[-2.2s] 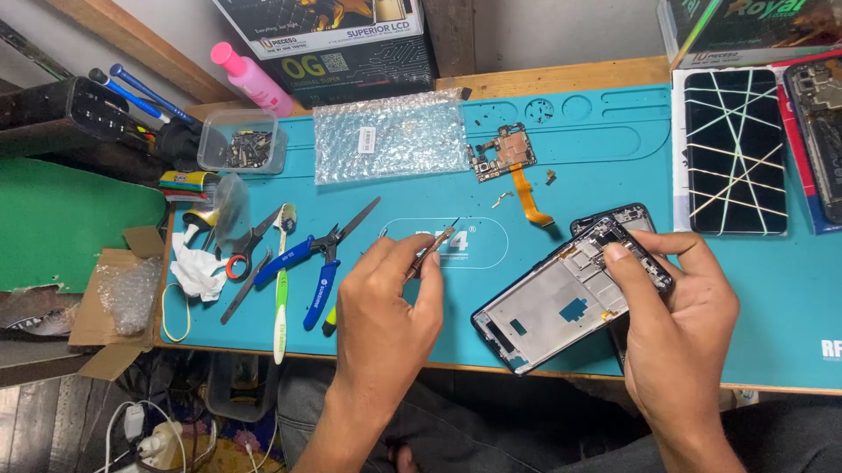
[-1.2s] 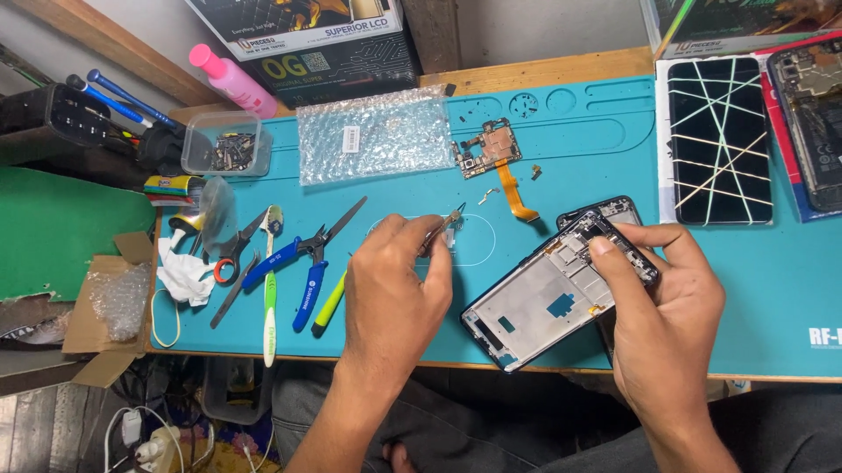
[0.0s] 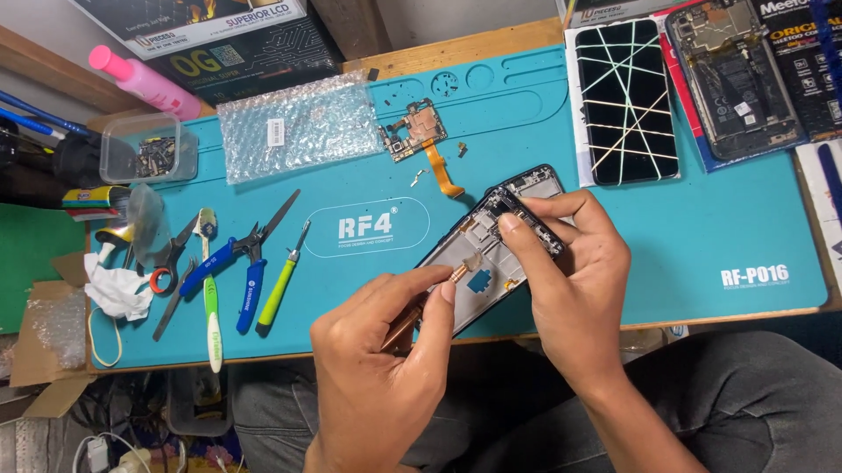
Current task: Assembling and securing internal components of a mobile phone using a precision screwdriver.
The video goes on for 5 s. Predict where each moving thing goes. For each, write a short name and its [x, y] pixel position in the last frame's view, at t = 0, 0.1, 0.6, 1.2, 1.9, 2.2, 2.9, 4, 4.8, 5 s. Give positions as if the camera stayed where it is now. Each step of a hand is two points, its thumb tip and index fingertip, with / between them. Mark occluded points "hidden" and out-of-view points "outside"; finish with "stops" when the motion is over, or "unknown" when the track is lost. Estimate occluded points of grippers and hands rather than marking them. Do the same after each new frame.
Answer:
phone chassis with silver interior and blue rim: [476, 267] [477, 266] [476, 265] [478, 264] [441, 284] [443, 284] [444, 288] [450, 254] stops
copper precision screwdriver: [432, 300] [434, 299] [432, 294] [431, 296] [408, 286] [411, 284] [415, 292] [408, 289] [414, 282] [422, 276]
left hand: [445, 288]/[455, 274] [448, 290]/[456, 273] [448, 285]/[455, 272] [445, 286]/[452, 274] [418, 279]/[425, 265] [422, 276]/[430, 264] [428, 283]/[436, 266] [424, 282]/[429, 268] [432, 278]/[437, 263] [439, 277]/[439, 262]
right hand: [507, 218]/[520, 215] [509, 218]/[522, 215] [505, 217]/[520, 217] [507, 216]/[518, 212] [470, 231]/[454, 210] [473, 226]/[458, 224] [484, 226]/[466, 233] [476, 244]/[481, 174] stops

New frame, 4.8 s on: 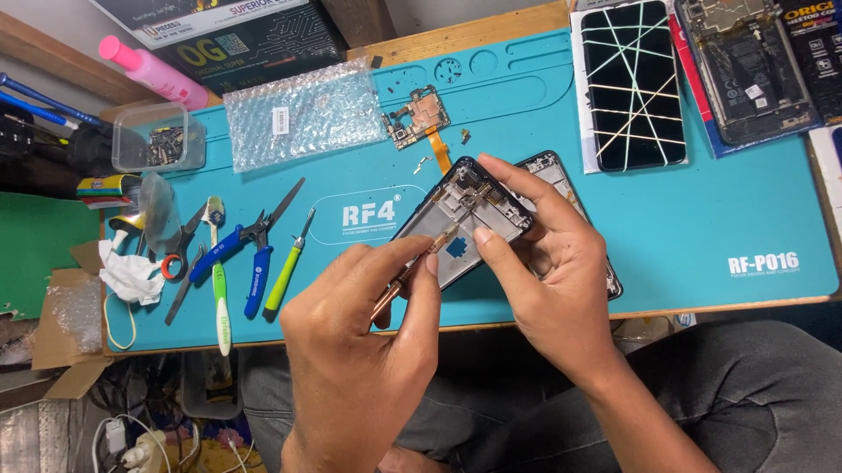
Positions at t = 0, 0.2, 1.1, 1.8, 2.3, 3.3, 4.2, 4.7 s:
phone chassis with silver interior and blue rim: [453, 236] [452, 235] [479, 223] [473, 225] [489, 244] [477, 253] [458, 262] [459, 262]
copper precision screwdriver: [413, 265] [421, 259] hidden hidden [335, 233] [352, 227] [410, 267] [412, 272]
left hand: [431, 261]/[436, 247] [437, 260]/[437, 245] [412, 270]/[456, 256] [428, 262]/[437, 278] [338, 229]/[349, 216] [357, 226]/[362, 207] [421, 263]/[437, 247] [425, 265]/[441, 249]
right hand: [477, 229]/[481, 157] [478, 229]/[481, 157] [484, 228]/[484, 156] [484, 226]/[486, 157] [520, 212]/[538, 143] [505, 219]/[524, 151] [485, 221]/[469, 213] [486, 219]/[475, 216]

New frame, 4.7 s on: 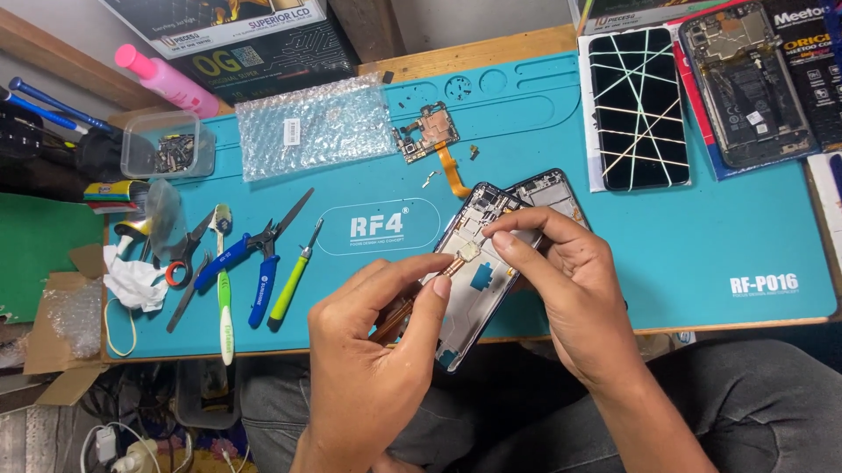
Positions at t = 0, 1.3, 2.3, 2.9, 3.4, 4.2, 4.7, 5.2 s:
phone chassis with silver interior and blue rim: [471, 276] [474, 257] [472, 253] [483, 249] [494, 247] [480, 278] [470, 297] [469, 315]
copper precision screwdriver: [428, 286] [416, 281] [437, 268] [461, 245] hidden hidden [378, 264] [368, 279]
left hand: [441, 280]/[456, 264] [432, 277]/[439, 259] [443, 265]/[451, 249] [486, 260]/[438, 263] [485, 266]/[457, 241] [448, 242]/[403, 289] [371, 274]/[391, 278] [362, 291]/[379, 288]
right hand: [499, 234]/[487, 231] [490, 248]/[537, 144] [487, 250]/[493, 175] [492, 249]/[497, 175] [493, 259]/[494, 180] [492, 261]/[491, 189] [481, 260]/[470, 200] [473, 259]/[461, 209]

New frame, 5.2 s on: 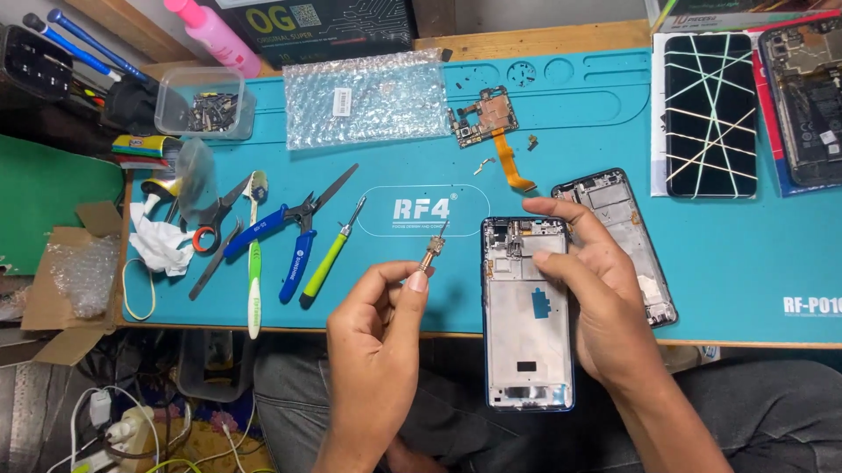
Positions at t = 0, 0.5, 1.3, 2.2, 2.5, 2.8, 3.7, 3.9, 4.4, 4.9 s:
phone chassis with silver interior and blue rim: [526, 313] [528, 323] [530, 330] [547, 328] [578, 294] [575, 295] [578, 295] [578, 295] [580, 301] [587, 302]
copper precision screwdriver: [424, 265] [420, 266] [446, 260] [450, 258] [416, 245] [420, 234] [421, 230] [424, 229] [508, 290] [519, 287]
left hand: [419, 278]/[433, 276] [458, 272]/[461, 272] [489, 271]/[484, 282] [466, 258]/[488, 258] [424, 244]/[428, 237] [429, 233]/[427, 213] [430, 227]/[432, 210] [431, 228]/[434, 212] [520, 288]/[530, 269] [528, 287]/[541, 266]
right hand: [538, 255]/[526, 202] [525, 256]/[524, 218] [518, 261]/[521, 239] [529, 252]/[533, 227] [578, 223]/[597, 204] [575, 223]/[595, 204] [578, 223]/[597, 204] [577, 224]/[596, 204] [585, 226]/[603, 210] [591, 229]/[611, 214]

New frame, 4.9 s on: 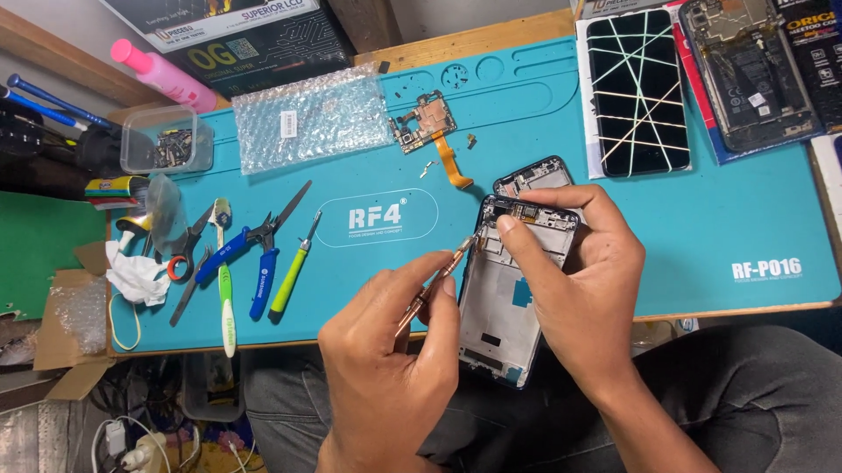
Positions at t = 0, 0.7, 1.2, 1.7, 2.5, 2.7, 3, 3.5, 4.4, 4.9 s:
left hand: [445, 280]/[455, 259] [443, 281]/[454, 260] [444, 279]/[454, 258] [442, 281]/[452, 260] [442, 277]/[456, 265] [438, 275]/[456, 267] [436, 273]/[455, 264] [434, 275]/[448, 267] [426, 272]/[458, 263] [424, 275]/[456, 269]
right hand: [508, 218]/[526, 202] [507, 218]/[526, 202] [509, 217]/[525, 203] [508, 218]/[522, 202] [508, 216]/[524, 202] [508, 216]/[524, 202] [508, 216]/[524, 201] [503, 222]/[519, 204] [497, 223]/[508, 202] [495, 228]/[504, 206]

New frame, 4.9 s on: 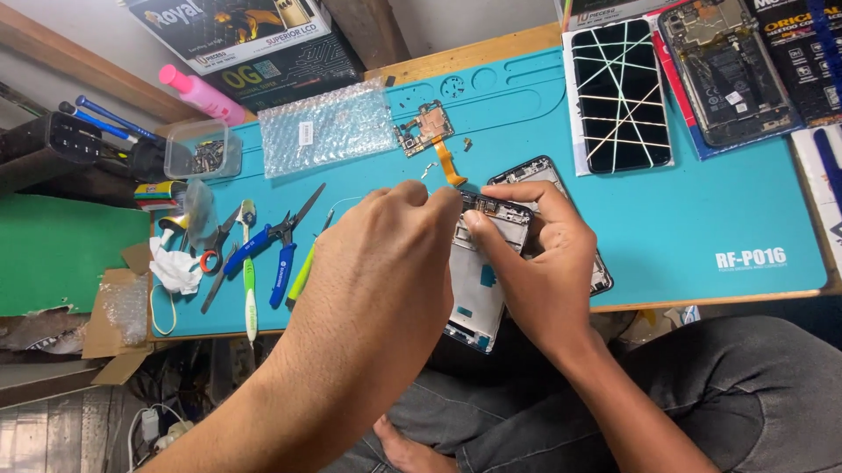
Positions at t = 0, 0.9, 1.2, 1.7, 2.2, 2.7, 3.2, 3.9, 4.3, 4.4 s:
phone chassis with silver interior and blue rim: [480, 271] [476, 268] [463, 261] [474, 254] [473, 248] [465, 249] [472, 253] stops
copper precision screwdriver: hidden [360, 234] [369, 227] [367, 219] [372, 221] [395, 253] [407, 262] stops
left hand: [411, 254]/[438, 248] [364, 231]/[373, 219] [373, 225]/[379, 210] [371, 216]/[377, 201] [375, 220]/[383, 206] [404, 251]/[413, 234] [417, 260]/[427, 242] stops
right hand: [476, 214]/[485, 196] [481, 199]/[489, 181] [469, 225]/[484, 170] [472, 217]/[506, 153] [473, 213]/[471, 189] [464, 214]/[453, 210] [474, 217]/[461, 215] stops

